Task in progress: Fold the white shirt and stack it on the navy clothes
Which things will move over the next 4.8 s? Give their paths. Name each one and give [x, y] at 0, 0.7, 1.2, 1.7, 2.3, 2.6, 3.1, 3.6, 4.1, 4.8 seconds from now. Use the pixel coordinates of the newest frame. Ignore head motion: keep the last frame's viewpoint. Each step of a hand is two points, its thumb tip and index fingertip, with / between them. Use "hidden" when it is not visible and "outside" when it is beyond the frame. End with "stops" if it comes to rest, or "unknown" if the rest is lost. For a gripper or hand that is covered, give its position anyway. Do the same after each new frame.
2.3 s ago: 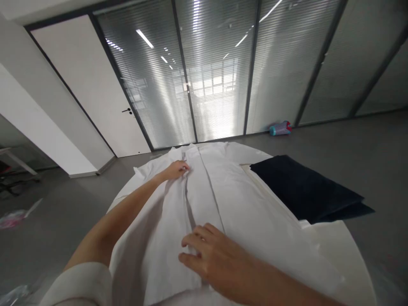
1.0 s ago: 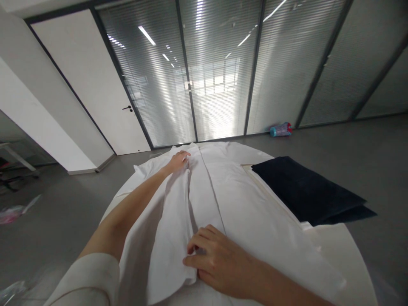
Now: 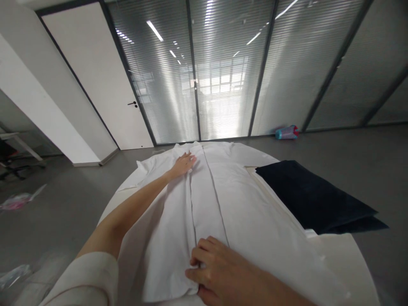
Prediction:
white shirt: [193, 208] [191, 209] [194, 208] [194, 210] [193, 209] [191, 211] [184, 212] [186, 210] [186, 218] [187, 217]
left hand: [195, 159]/[195, 157] [198, 155]/[193, 151] [194, 154]/[188, 151] [212, 169]/[209, 162] [198, 153]/[197, 150] [189, 179]/[189, 168] [186, 246]/[187, 211] [195, 220]/[193, 195] outside/[218, 280] [151, 262]/[177, 248]
right hand: [196, 292]/[195, 284] [197, 289]/[189, 286] [197, 293]/[195, 281] [196, 305]/[193, 282] outside/[195, 288] [191, 305]/[196, 282] [186, 260]/[187, 262] [188, 258]/[186, 260] [205, 240]/[199, 240] [227, 247]/[212, 245]

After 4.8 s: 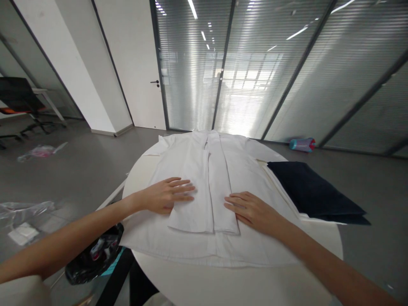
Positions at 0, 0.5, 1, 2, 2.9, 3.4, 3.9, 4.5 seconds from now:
white shirt: [207, 183] [207, 183] [206, 167] [208, 164] [207, 165] [209, 165] [208, 190] [206, 194]
left hand: [175, 206]/[196, 201] [178, 205]/[197, 199] [191, 168]/[182, 175] [204, 177]/[207, 168] [197, 183]/[201, 170] [193, 180]/[199, 178] [188, 230]/[195, 223] [186, 188]/[185, 184]
right hand: [235, 210]/[223, 206] [234, 205]/[223, 201] [228, 179]/[230, 187] [205, 178]/[206, 168] [212, 187]/[215, 172] [227, 185]/[223, 187] [239, 226]/[231, 229] [228, 193]/[229, 197]

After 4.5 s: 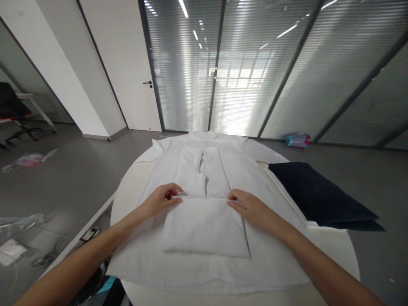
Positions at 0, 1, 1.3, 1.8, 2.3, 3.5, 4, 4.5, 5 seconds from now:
white shirt: [205, 204] [205, 205] [205, 205] [206, 206] [208, 210] [206, 211] [206, 209] [206, 209] [206, 234]
left hand: [182, 199]/[182, 194] [195, 156]/[197, 152] [195, 156]/[195, 151] [197, 159]/[196, 155] [199, 187]/[199, 179] [200, 182]/[198, 168] [188, 172]/[188, 162] [185, 173]/[186, 168] [182, 258]/[188, 242]
right hand: [228, 202]/[230, 206] [213, 154]/[207, 150] [209, 154]/[209, 150] [221, 160]/[219, 159] [218, 187]/[214, 186] [205, 182]/[208, 170] [215, 176]/[215, 165] [226, 171]/[224, 168] [229, 259]/[227, 257]

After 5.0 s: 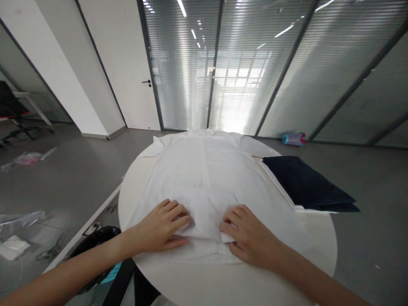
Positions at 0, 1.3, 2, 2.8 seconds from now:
white shirt: [205, 217] [204, 211] [220, 206] [307, 177]
left hand: [185, 236]/[190, 223] [177, 208]/[182, 188] [193, 205]/[203, 206] [278, 167]/[288, 170]
right hand: [226, 237]/[224, 235] [223, 206]/[222, 188] [228, 189]/[226, 187] [319, 184]/[326, 177]

